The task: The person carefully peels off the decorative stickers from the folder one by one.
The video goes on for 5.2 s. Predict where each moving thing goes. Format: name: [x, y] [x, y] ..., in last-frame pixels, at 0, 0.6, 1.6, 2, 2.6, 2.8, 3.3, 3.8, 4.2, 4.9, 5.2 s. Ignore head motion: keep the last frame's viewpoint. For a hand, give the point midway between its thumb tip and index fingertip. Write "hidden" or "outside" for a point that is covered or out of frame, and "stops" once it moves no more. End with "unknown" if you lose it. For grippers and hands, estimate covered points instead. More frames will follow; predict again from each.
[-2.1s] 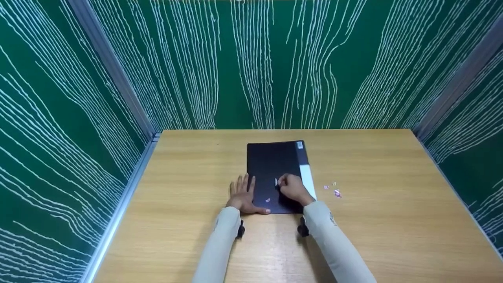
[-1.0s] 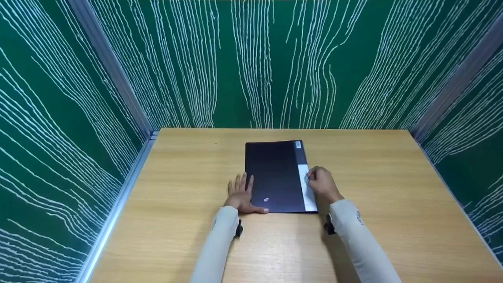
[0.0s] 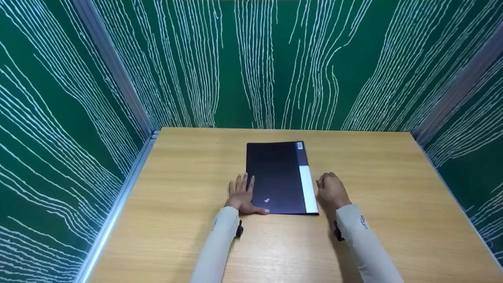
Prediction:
right hand: [330, 183] [329, 182] [322, 177] [307, 179] [289, 188] [285, 190] [279, 195] stops

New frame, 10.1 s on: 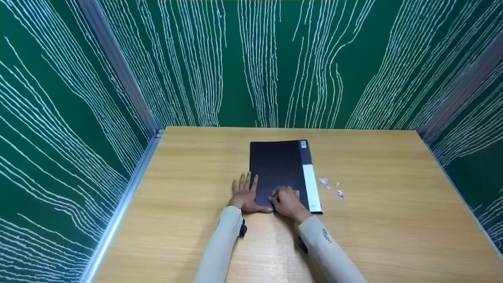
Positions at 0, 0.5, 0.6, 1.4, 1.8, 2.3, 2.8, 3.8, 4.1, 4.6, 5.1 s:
small pink sticker: [270, 199] [270, 199] [270, 199] [270, 199] [270, 199] [270, 199] [270, 200] [270, 200] [271, 198] [274, 196] [288, 190]
right hand: [281, 197] [282, 198] [282, 198] [284, 200] [284, 201] [285, 200] [285, 201] [285, 199] [286, 197] [290, 195] [304, 188]

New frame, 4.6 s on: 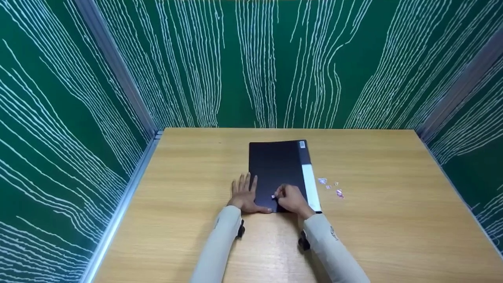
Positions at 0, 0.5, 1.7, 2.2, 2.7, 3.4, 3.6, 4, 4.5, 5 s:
small pink sticker: [273, 197] [287, 190] [326, 179] [337, 184] [341, 190] stops
right hand: [289, 196] [303, 188] [339, 178] [351, 181] [357, 184] stops

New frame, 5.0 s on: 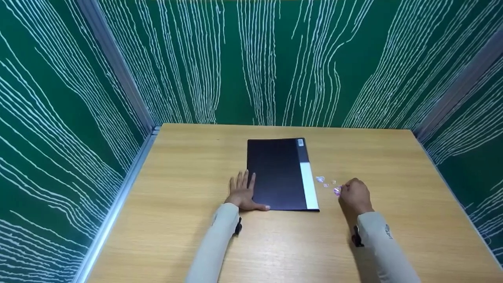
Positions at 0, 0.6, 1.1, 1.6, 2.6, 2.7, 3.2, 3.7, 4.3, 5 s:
right hand: [355, 186] [352, 180] [344, 177] [331, 177] [323, 181] [323, 182] [321, 180] [320, 176] [319, 176] [321, 168]

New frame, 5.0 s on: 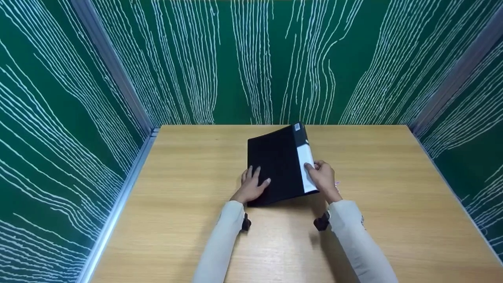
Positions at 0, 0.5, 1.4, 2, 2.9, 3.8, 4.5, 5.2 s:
black folder with white spine label: [281, 166] [283, 162] [290, 154] [295, 150] [299, 152] [294, 158] [289, 158] [289, 158]
right hand: [318, 164] [318, 155] [319, 145] [319, 140] [316, 140] [306, 145] [300, 145] [297, 144]

